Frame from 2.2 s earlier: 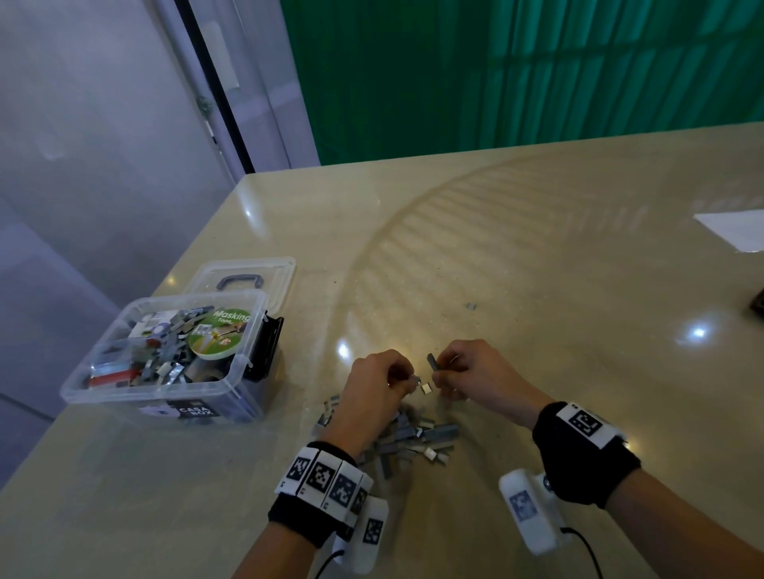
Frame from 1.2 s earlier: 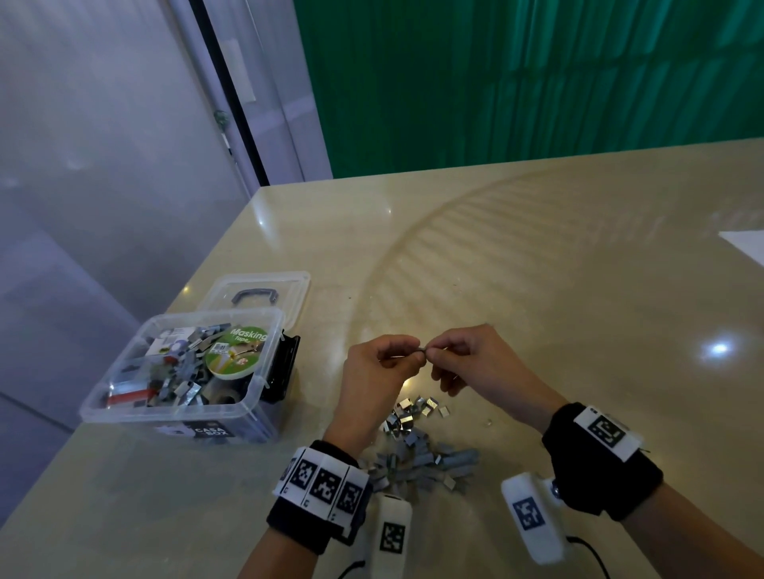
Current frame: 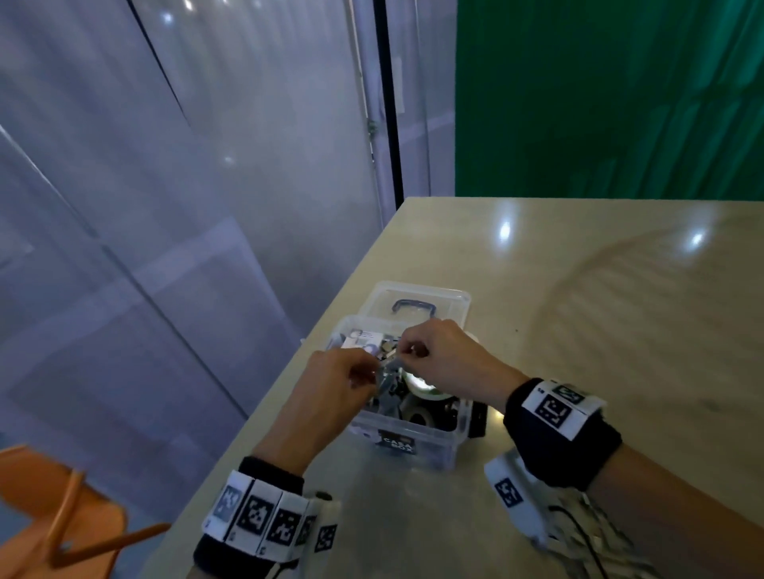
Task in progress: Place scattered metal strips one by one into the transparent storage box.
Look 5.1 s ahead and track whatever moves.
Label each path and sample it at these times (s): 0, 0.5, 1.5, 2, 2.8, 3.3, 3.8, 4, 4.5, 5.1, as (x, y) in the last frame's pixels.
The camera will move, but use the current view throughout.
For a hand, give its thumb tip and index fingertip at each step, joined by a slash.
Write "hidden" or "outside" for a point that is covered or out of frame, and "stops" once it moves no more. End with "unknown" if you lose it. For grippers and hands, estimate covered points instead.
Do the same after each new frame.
short grey metal strip: (399, 357) (398, 328) hidden hidden hidden hidden hidden hidden hidden hidden
left hand: (371, 385)/(382, 374) (373, 342)/(380, 335) (487, 340)/(490, 324) (608, 461)/(600, 436) (595, 463)/(606, 470) (597, 463)/(601, 465) (590, 449)/(597, 446) (597, 464)/(595, 450) (595, 460)/(601, 459) (599, 435)/(608, 430)
right hand: (402, 356)/(404, 368) (417, 328)/(408, 328) (508, 361)/(501, 360) (664, 483)/(653, 464) (642, 487)/(637, 481) (621, 484)/(630, 486) (628, 479)/(619, 459) (628, 480)/(613, 466) (630, 467)/(623, 461) (637, 448)/(612, 440)

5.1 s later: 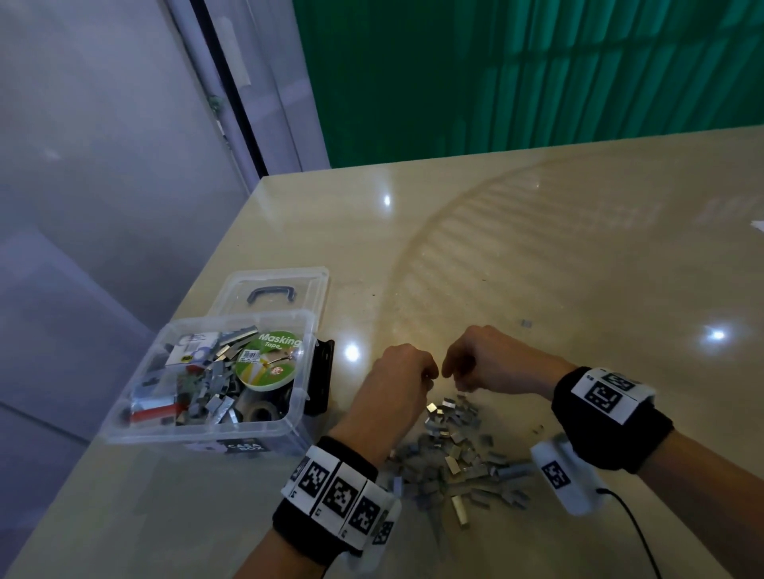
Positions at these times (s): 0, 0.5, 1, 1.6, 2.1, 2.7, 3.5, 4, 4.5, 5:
left hand: (429, 377)/(438, 369) (227, 357)/(235, 347) (191, 346)/(200, 345) (309, 312)/(314, 309) (444, 414)/(435, 395) (449, 409)/(446, 404) (440, 404)/(442, 398) (432, 389)/(439, 383) (305, 360)/(313, 354) (186, 379)/(186, 379)
right hand: (464, 378)/(444, 377) (338, 347)/(314, 345) (222, 329)/(202, 333) (338, 323)/(329, 322) (480, 426)/(473, 393) (473, 412)/(467, 415) (466, 417)/(465, 404) (467, 408)/(462, 407) (377, 350)/(373, 355) (211, 363)/(208, 363)

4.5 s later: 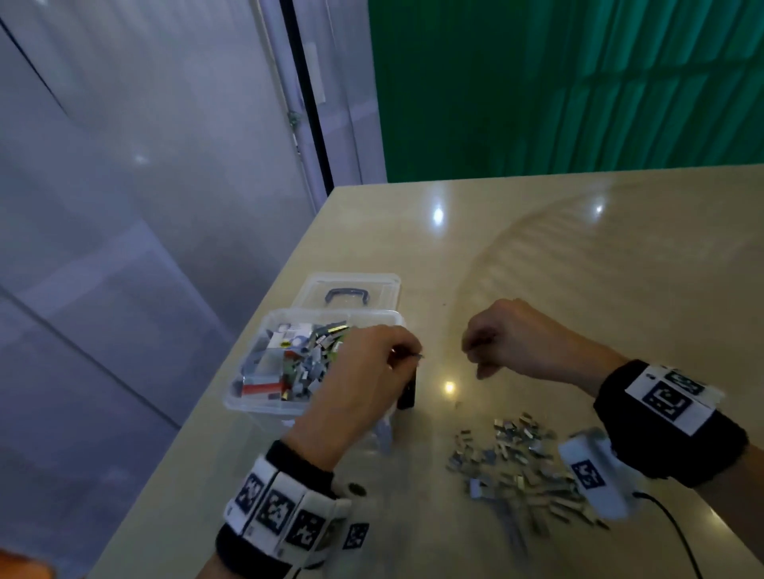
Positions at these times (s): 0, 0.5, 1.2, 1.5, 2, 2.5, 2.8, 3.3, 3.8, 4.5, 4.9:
small metal strip: hidden hidden hidden hidden hidden hidden hidden hidden (506, 419) (514, 392) hidden
left hand: (408, 355)/(415, 351) (296, 361)/(296, 361) (293, 359)/(299, 348) (300, 348)/(305, 338) (466, 395)/(475, 386) (513, 455)/(502, 423) (508, 443)/(511, 425) (505, 426)/(515, 414) (519, 423)/(524, 409) (510, 392)/(518, 378) (373, 367)/(394, 366)
right hand: (471, 354)/(467, 358) (319, 349)/(316, 349) (325, 340)/(322, 342) (336, 347)/(336, 351) (466, 388)/(467, 397) (525, 444)/(525, 402) (538, 438)/(527, 430) (553, 428)/(541, 428) (551, 421)/(547, 422) (535, 397)/(536, 394) (428, 373)/(417, 369)

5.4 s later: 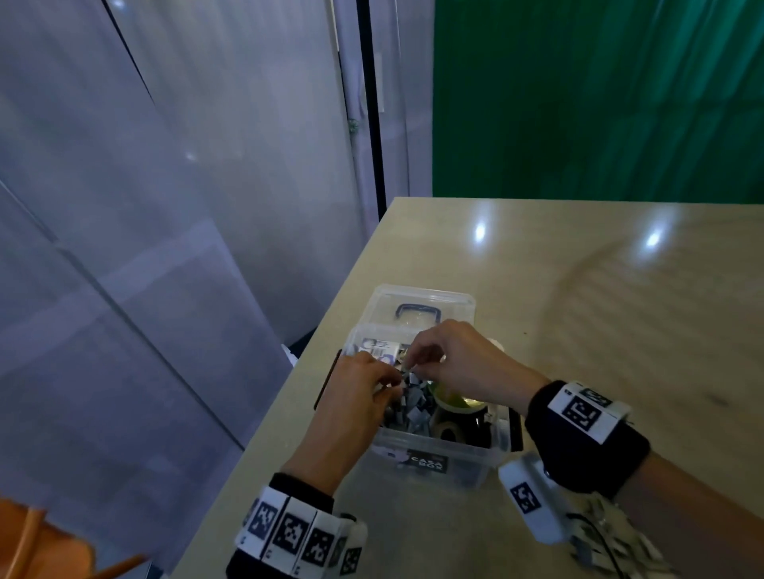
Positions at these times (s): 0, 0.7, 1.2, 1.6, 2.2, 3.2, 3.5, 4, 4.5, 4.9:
left hand: (396, 385)/(405, 381) (470, 357)/(474, 346) (667, 476)/(657, 461) (644, 528)/(628, 472) (635, 520)/(624, 479) (619, 479)/(623, 484) (637, 475)/(624, 465) (623, 475)/(618, 462) (614, 472)/(616, 470) (608, 465)/(615, 460)
right hand: (419, 371)/(407, 370) (488, 360)/(478, 357) (676, 513)/(661, 477) (670, 537)/(652, 491) (657, 527)/(648, 504) (677, 499)/(670, 493) (671, 490)/(667, 488) (665, 482)/(646, 473) (652, 486)/(641, 484) (648, 489)/(642, 480)

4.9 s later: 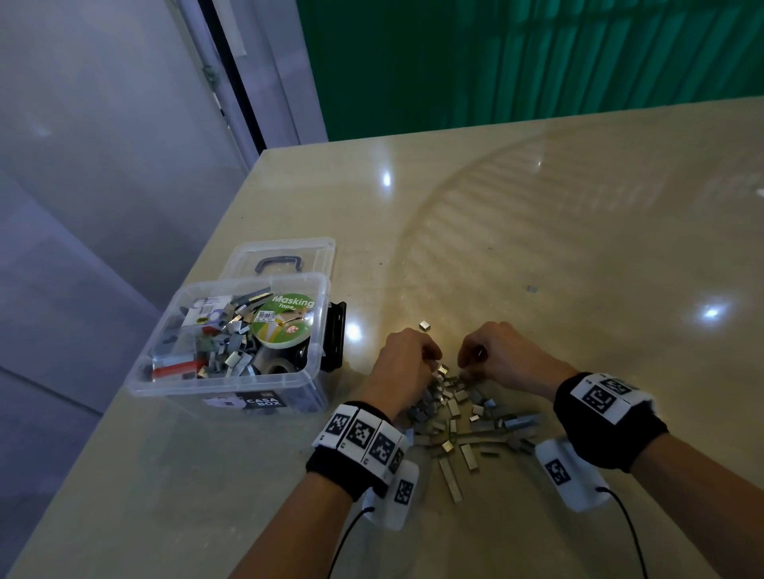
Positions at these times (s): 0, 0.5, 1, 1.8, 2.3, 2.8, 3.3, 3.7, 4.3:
left hand: (430, 361)/(438, 355) (318, 322)/(318, 317) (202, 363)/(212, 350) (384, 322)/(387, 320) (432, 375)/(427, 367) (434, 375)/(436, 371) (433, 381)/(430, 378) (432, 385)/(428, 382) (333, 331)/(345, 319)
right hand: (462, 372)/(459, 366) (364, 322)/(358, 320) (227, 341)/(205, 349) (376, 332)/(386, 337) (459, 372)/(454, 356) (465, 380)/(460, 380) (465, 376)/(451, 375) (455, 369)/(448, 359) (380, 322)/(363, 319)

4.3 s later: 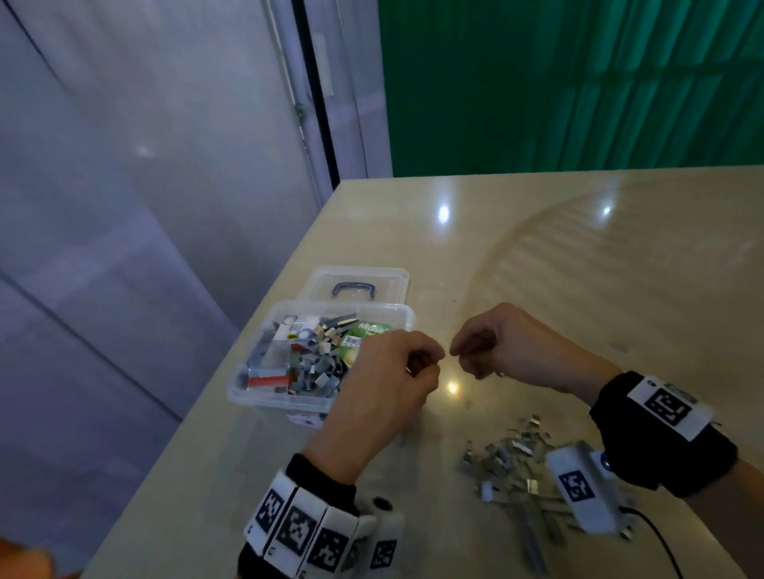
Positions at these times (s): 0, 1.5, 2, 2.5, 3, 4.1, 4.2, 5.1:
small shiny metal strip: hidden hidden hidden hidden (528, 434) (505, 370) (482, 368) hidden
small shiny metal strip: hidden hidden hidden hidden (486, 415) (482, 381) (481, 376) hidden
left hand: (427, 366)/(439, 356) (489, 367)/(488, 364) (505, 454)/(494, 435) (493, 427)/(495, 426) (500, 436)/(500, 417) (506, 407)/(502, 393) (480, 379)/(482, 364) (293, 354)/(301, 329)
right hand: (468, 362)/(452, 357) (492, 360)/(485, 360) (533, 431)/(524, 418) (541, 436)/(529, 438) (519, 447)/(515, 432) (510, 394)/(503, 385) (483, 370)/(478, 365) (341, 330)/(331, 324)

